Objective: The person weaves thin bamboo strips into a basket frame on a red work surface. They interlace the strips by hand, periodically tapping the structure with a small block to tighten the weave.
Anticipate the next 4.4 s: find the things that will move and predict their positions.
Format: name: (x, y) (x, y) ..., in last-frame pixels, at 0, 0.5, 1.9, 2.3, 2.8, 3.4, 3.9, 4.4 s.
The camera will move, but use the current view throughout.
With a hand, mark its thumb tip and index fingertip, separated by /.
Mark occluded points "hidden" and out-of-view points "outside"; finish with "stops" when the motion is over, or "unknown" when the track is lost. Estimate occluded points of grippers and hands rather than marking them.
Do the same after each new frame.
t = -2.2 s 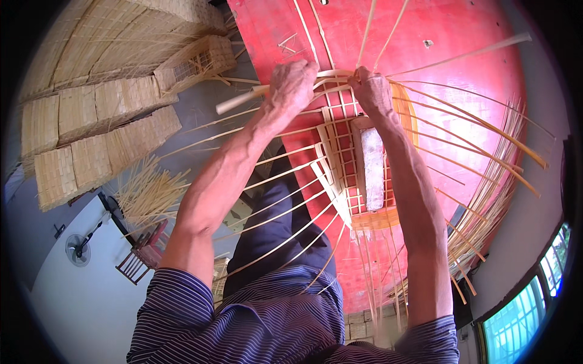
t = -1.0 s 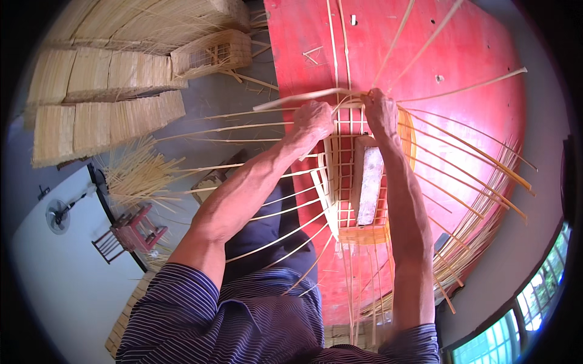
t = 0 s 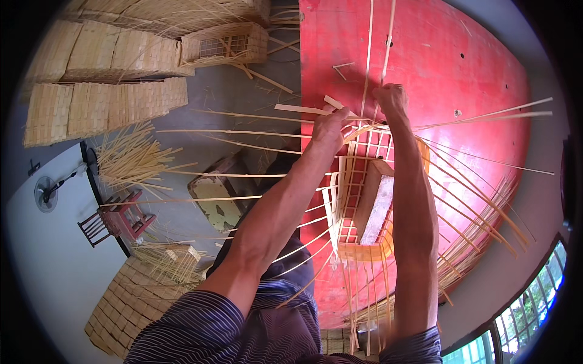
left hand: (347, 108)/(342, 104) (353, 109)/(350, 103) (387, 118)/(397, 115) (330, 118)/(335, 128) (332, 104)/(336, 111) (340, 113)/(347, 117) (337, 110)/(327, 108) (335, 124)/(337, 116)
right hand: (381, 92)/(380, 92) (356, 97)/(357, 98) (370, 117)/(379, 116) (372, 116)/(381, 117) (372, 118)/(382, 121) (375, 116)/(380, 118) (381, 117)/(382, 117) (386, 116)/(387, 114)

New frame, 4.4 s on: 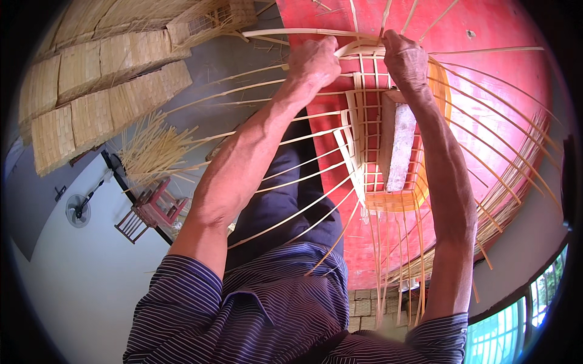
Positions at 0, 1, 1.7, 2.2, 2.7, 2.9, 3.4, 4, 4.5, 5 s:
partly woven bamboo basket frame: (387, 135) (385, 134) (387, 133) (386, 133) (385, 132) (386, 133) (386, 132) (386, 127) (383, 128) (377, 118)
rectangular brick-like block: (397, 142) (397, 142) (397, 142) (397, 142) (397, 142) (397, 142) (397, 142) (396, 141) (393, 127) (454, 197)
left hand: (330, 58)/(332, 50) (332, 23)/(326, 29) (339, 17)/(334, 10) (337, 12)/(306, 6) (354, 21)/(350, 22) (365, 21)/(361, 23) (370, 28)/(364, 29) (355, 35)/(366, 30) (351, 36)/(360, 32) (343, 34)/(356, 24)
right hand: (387, 39)/(387, 38) (345, 2)/outside (338, 26)/(342, 25) (380, 44)/(385, 42) (377, 40)/(381, 45) (380, 41)/(385, 44) (381, 44)/(383, 44) (384, 134)/(414, 132) (380, 129)/(403, 129) (463, 205)/(472, 199)

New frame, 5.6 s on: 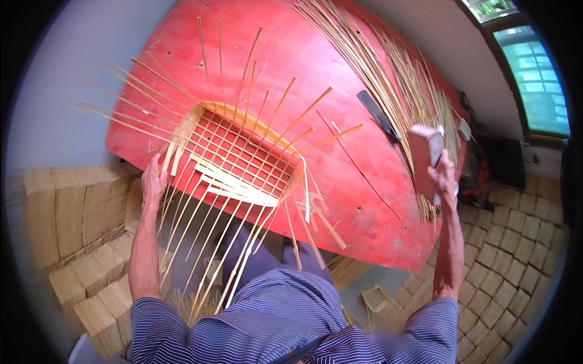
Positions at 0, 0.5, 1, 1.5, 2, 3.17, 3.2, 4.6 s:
partly woven bamboo basket frame: (239, 157) (235, 160) (235, 160) (228, 163) (235, 157) (252, 160) (254, 159) (276, 176)
rectangular brick-like block: (426, 164) (395, 175) stops
left hand: (165, 170)/(157, 151) (128, 233)/(118, 216) (203, 347)/(201, 345) (222, 315)/(223, 312) (218, 311)/(215, 304) (224, 258)/(223, 257) (223, 258)/(223, 256) (187, 173)/(194, 151)
right hand: (433, 167)/(439, 154) (393, 177)/(400, 167) (318, 222)/(310, 217) (267, 213)/(265, 203) (268, 203)/(270, 203) (338, 207)/(339, 212) (341, 208)/(342, 209) (327, 224)/(336, 211)

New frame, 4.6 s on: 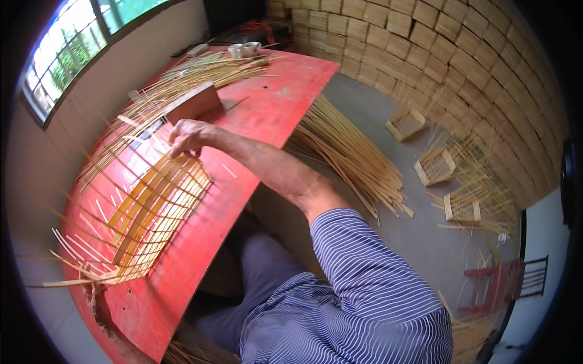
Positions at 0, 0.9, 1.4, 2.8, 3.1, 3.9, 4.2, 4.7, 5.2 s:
partly woven bamboo basket frame: (159, 217) (132, 240) (142, 229) (143, 229) (141, 240) (150, 254) (151, 252) (150, 255) (151, 249)
left hand: (105, 283)/(97, 268) (118, 281)/(120, 268) (116, 272)/(118, 266) (115, 265)/(115, 261) (121, 272)/(119, 262) (117, 277)/(121, 277) (123, 282)/(126, 282) (123, 279)/(127, 278) (119, 276)/(125, 279)
right hand: (174, 158)/(174, 150) (52, 242)/(62, 245) (84, 296)/(82, 301) (69, 225)/(75, 225) (70, 247)/(75, 249) (88, 252)/(94, 251) (88, 247)/(95, 245) (88, 249)/(94, 247) (94, 237)/(99, 236)

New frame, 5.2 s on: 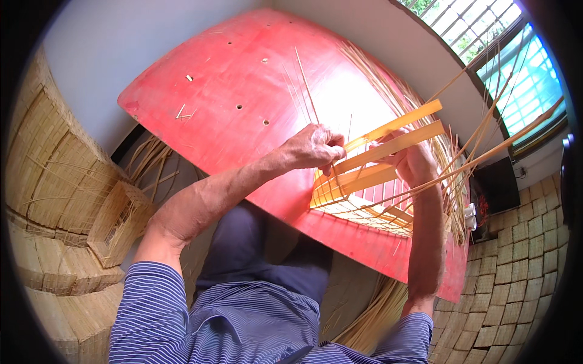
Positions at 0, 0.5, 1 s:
left hand: (344, 153)/(337, 158) (347, 158)/(348, 155) (341, 201)/(362, 168)
right hand: (392, 129)/(384, 129) (387, 127)/(371, 121) (393, 126)/(369, 124)

